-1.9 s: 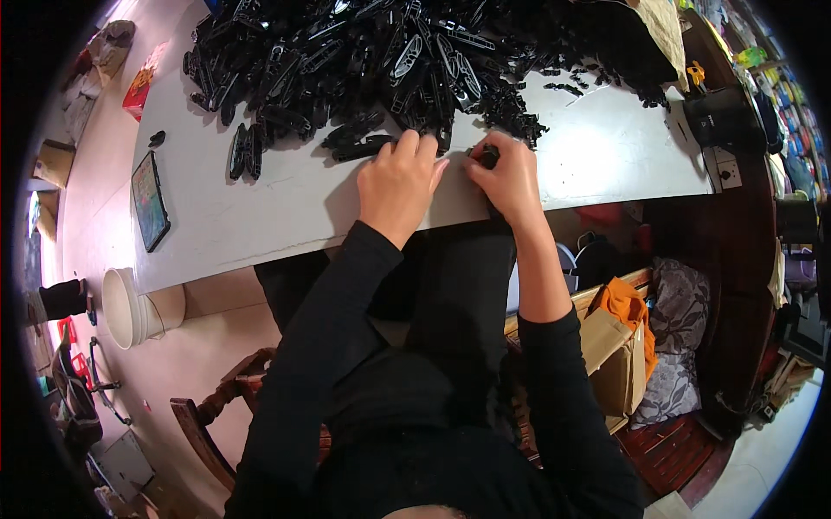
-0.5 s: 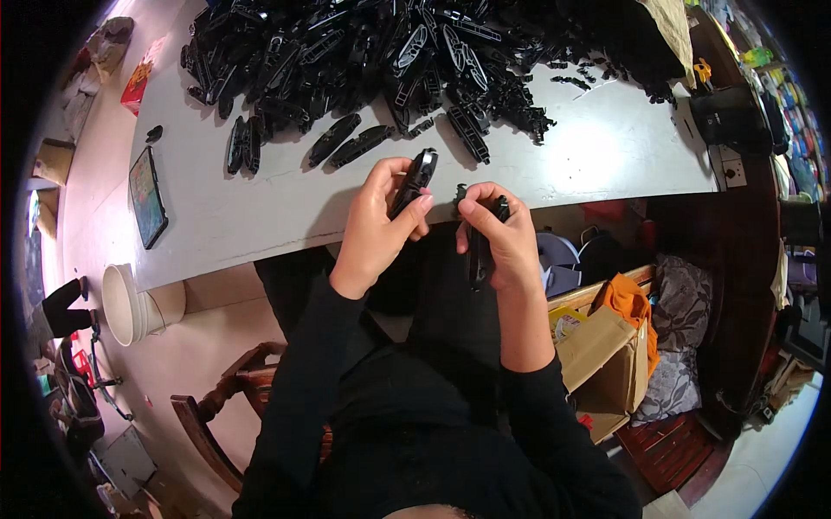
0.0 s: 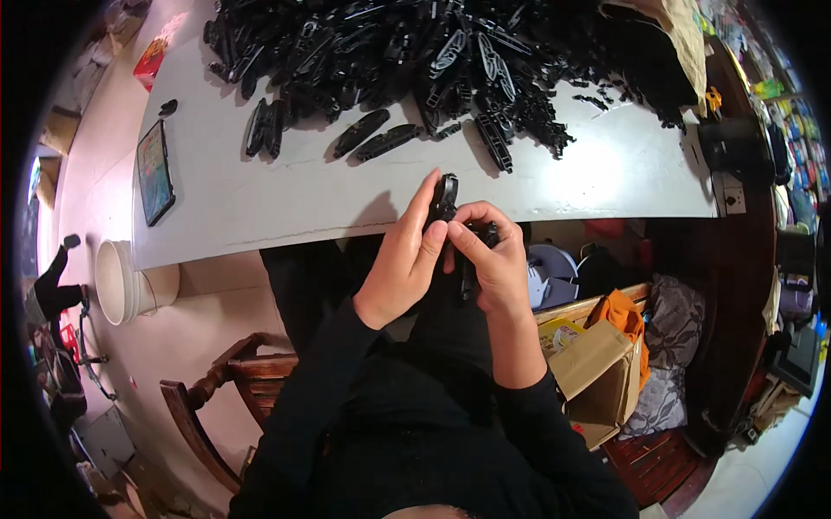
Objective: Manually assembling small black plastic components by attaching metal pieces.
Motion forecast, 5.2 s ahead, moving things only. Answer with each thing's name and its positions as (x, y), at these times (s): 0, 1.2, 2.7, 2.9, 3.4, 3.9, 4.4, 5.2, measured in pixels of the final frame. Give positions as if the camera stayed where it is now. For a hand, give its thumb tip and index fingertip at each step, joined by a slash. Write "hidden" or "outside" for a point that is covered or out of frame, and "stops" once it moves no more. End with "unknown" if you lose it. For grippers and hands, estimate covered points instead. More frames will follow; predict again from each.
black oval plastic clip: (473, 259) (377, 290) (362, 230) (366, 268) hidden hidden hidden hidden
black oval plastic clip: (443, 205) (366, 268) (359, 209) (369, 257) hidden hidden hidden hidden
black oval plastic clip: (387, 141) (387, 141) (387, 141) (387, 141) (387, 141) (374, 140) (359, 169) (387, 182)
small black clip insert: hidden hidden hidden hidden hidden (560, 153) (546, 166) (424, 207)
left hand: (443, 223)/(435, 177) (367, 289)/(338, 240) (323, 273)/(342, 277) (308, 283)/(309, 280) (370, 197)/(384, 168) (370, 168)/(365, 143) (365, 179)/(356, 145) (368, 175)/(400, 172)
right hand: (449, 225)/(452, 220) (352, 277)/(362, 264) (347, 212)/(357, 204) (349, 270)/(363, 252) (479, 222)/(479, 213) (558, 158)/(567, 159) (541, 175)/(555, 173) (424, 216)/(432, 214)

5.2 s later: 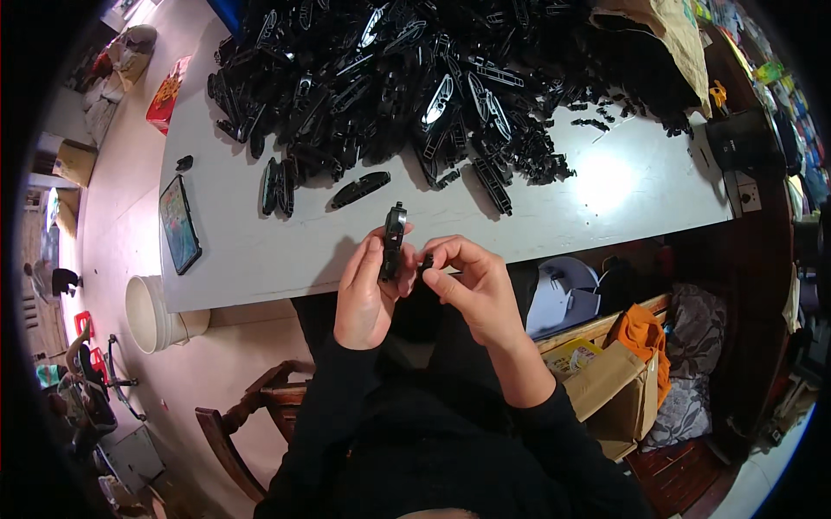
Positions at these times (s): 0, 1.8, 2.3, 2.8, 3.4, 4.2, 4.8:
black oval plastic clip: (392, 240) (452, 268) (559, 188) (552, 184) (472, 251) (473, 265) (552, 181)
black oval plastic clip: (360, 189) (360, 189) (365, 192) (372, 234) (406, 231) (443, 258) (552, 181)
left hand: (374, 235)/(404, 227) (449, 293)/(443, 237) (371, 214)/(348, 189) (376, 235)/(372, 217) (409, 248)/(397, 203) (439, 280)/(437, 228) (303, 175)/(304, 151)
right hand: (426, 272)/(434, 269) (446, 277)/(454, 270) (554, 191)/(557, 173) (552, 187)/(555, 171) (442, 245)/(441, 242) (436, 263)/(441, 258) (547, 179)/(551, 168)

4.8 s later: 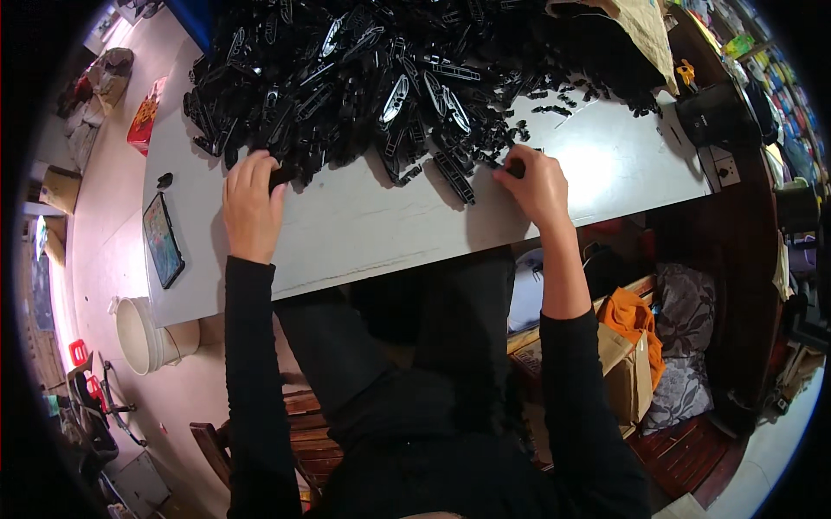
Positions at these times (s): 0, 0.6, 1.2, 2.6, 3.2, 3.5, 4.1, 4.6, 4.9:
black oval plastic clip: (514, 169) (481, 254) (431, 271) hidden hidden hidden hidden hidden hidden
black oval plastic clip: (514, 169) (482, 245) (426, 270) hidden hidden hidden hidden hidden hidden
black oval plastic clip: hidden (373, 236) (389, 240) hidden hidden hidden hidden hidden hidden
black oval plastic clip: (258, 197) (258, 197) (258, 197) (248, 219) (345, 240) (352, 240) (440, 251) (549, 173) (550, 173)
black oval plastic clip: (453, 176) (453, 176) (453, 176) (453, 176) (453, 176) (453, 176) (453, 176) (441, 176) (423, 203)
left hand: (273, 184)/(272, 161) (365, 242)/(373, 215) (387, 271)/(379, 211) (255, 224)/(243, 230) (335, 248)/(339, 217) (347, 257)/(341, 213) (436, 274)/(439, 220) (454, 216)/(450, 191) (409, 220)/(416, 193)
right hand: (510, 168)/(512, 156) (446, 245)/(448, 242) (401, 272)/(392, 259) (512, 162)/(515, 161) (367, 269)/(371, 265) (379, 277)/(374, 268) (441, 254)/(444, 254) (545, 170)/(550, 159) (525, 169)/(528, 172)

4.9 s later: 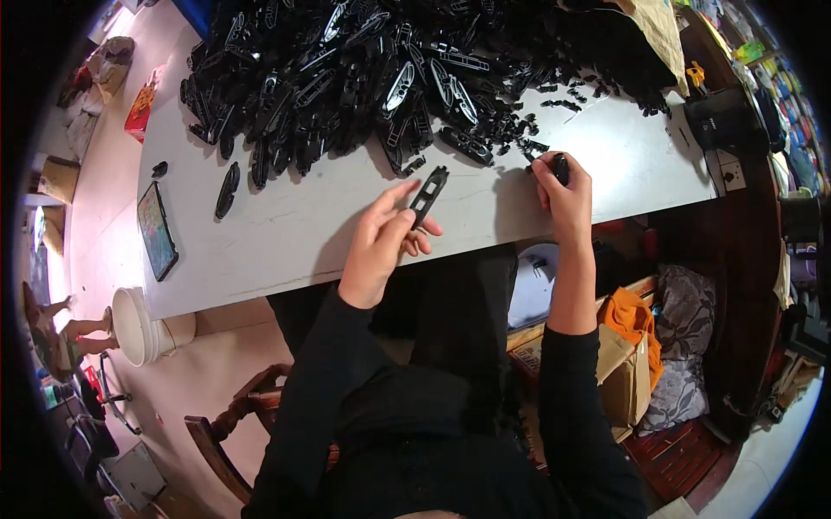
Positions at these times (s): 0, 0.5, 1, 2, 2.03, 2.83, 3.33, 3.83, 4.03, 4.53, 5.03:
black oval plastic clip: (560, 170) (539, 183) (464, 203) (432, 211) (430, 212) (457, 183) (427, 233) (392, 259) (389, 270) (392, 266) hidden
black oval plastic clip: (427, 196) (408, 205) (407, 201) (397, 193) (396, 194) (464, 181) (445, 228) (413, 250) (408, 261) (409, 255) hidden
black oval plastic clip: (227, 189) (227, 189) (227, 189) (227, 189) (227, 189) (227, 186) (308, 226) (342, 237) (340, 237) (371, 261) hidden
small black clip insert: (530, 167) (506, 174) (431, 196) hidden hidden hidden hidden hidden hidden hidden hidden
small black clip insert: hidden hidden hidden (430, 172) (430, 172) (434, 176) (395, 236) (365, 250) (363, 265) hidden hidden
left hand: (412, 214)/(420, 185) (422, 226)/(423, 209) (431, 209)/(427, 196) (400, 212)/(391, 170) (401, 215)/(393, 172) (235, 194)/(218, 179) (315, 228)/(323, 218) (335, 242)/(346, 205) (344, 247)/(345, 204) (371, 280)/(364, 224) (367, 265)/(368, 226)
right hand: (534, 165)/(537, 167) (519, 171)/(519, 173) (442, 197)/(443, 196) (407, 210)/(411, 205) (406, 210)/(411, 205) (442, 176)/(454, 175) (408, 229)/(415, 236) (373, 257)/(378, 252) (378, 266)/(376, 259) (378, 257)/(386, 245) (444, 244)/(437, 230)

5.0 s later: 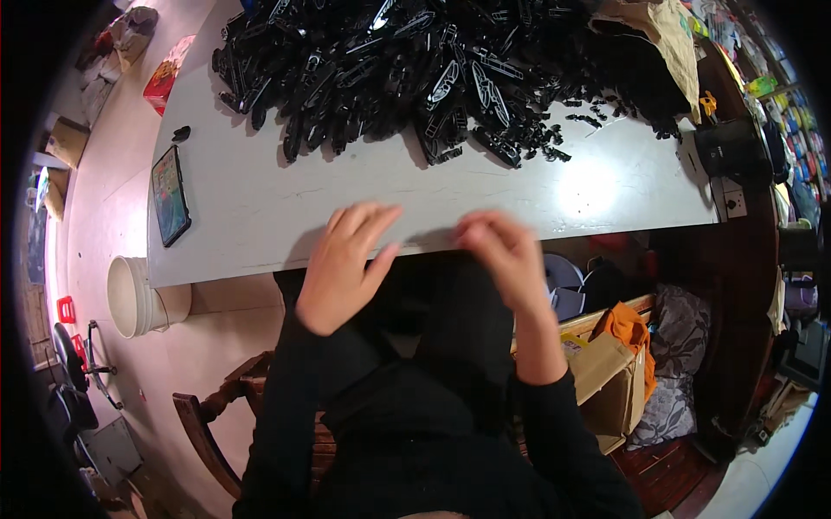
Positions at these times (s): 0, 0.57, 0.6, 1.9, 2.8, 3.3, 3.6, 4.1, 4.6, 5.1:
black oval plastic clip: hidden (400, 150) (400, 150) (392, 220) (467, 159) (464, 160) (457, 188) (462, 218) (418, 244) (441, 239)
black oval plastic clip: hidden hidden hidden hidden (387, 216) (384, 212) (378, 218) (378, 214) (355, 220) (411, 230)
left hand: (391, 247)/(397, 208) (408, 186)/(405, 172) (405, 185)/(401, 169) (397, 243)/(383, 190) (391, 224)/(382, 208) (364, 211)/(386, 201) (363, 214)/(389, 206) (366, 214)/(385, 203) (351, 226)/(362, 201) (408, 253)/(403, 205)
right hand: (468, 235)/(462, 221) (528, 172)/(538, 173) (526, 174)/(536, 176) (405, 239)/(405, 235) (454, 155)/(471, 153) (455, 157)/(469, 154) (453, 187)/(461, 181) (438, 212)/(445, 213) (403, 237)/(407, 230) (406, 237)/(413, 235)

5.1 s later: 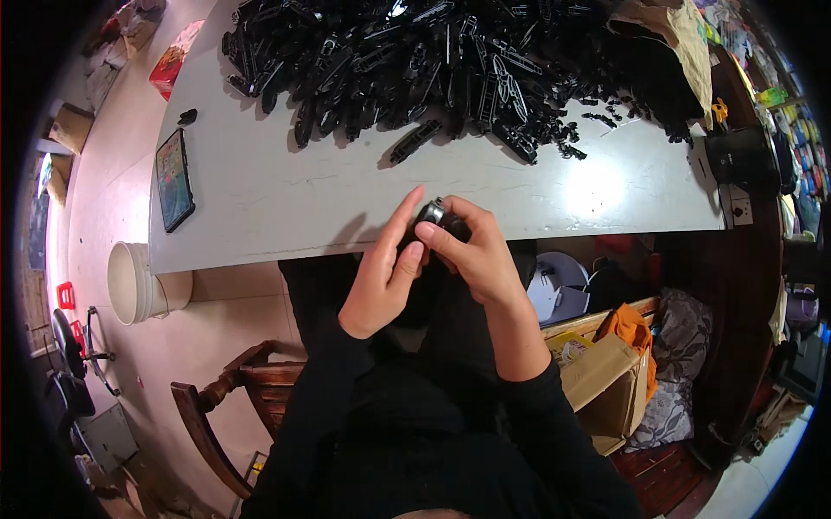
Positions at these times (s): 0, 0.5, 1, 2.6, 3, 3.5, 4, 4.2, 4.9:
black oval plastic clip: (456, 231) (569, 206) (559, 178) (458, 212) hidden hidden hidden hidden hidden
black oval plastic clip: (426, 221) (569, 206) (559, 178) (458, 212) hidden hidden hidden hidden hidden
black oval plastic clip: (414, 141) (425, 135) (416, 175) (430, 201) hidden hidden hidden hidden hidden
heap of black plastic clips: (405, 60) (405, 60) (405, 60) (405, 60) (405, 60) (425, 36) (412, 50) (397, 56) (357, 111)
left hand: (422, 244)/(418, 195) (442, 182)/(450, 145) (411, 184)/(410, 157) (422, 220)/(424, 175) (421, 232)/(432, 184) (501, 177)/(509, 138) (425, 204)/(427, 165) (399, 204)/(398, 164) (310, 234)/(294, 215)
right hand: (421, 228)/(428, 226) (578, 174)/(573, 178) (548, 159)/(545, 154) (422, 201)/(427, 208) (487, 207)/(480, 184) (494, 87)/(513, 65) (417, 115)/(445, 86) (393, 112)/(424, 83) (456, 196)/(460, 185)

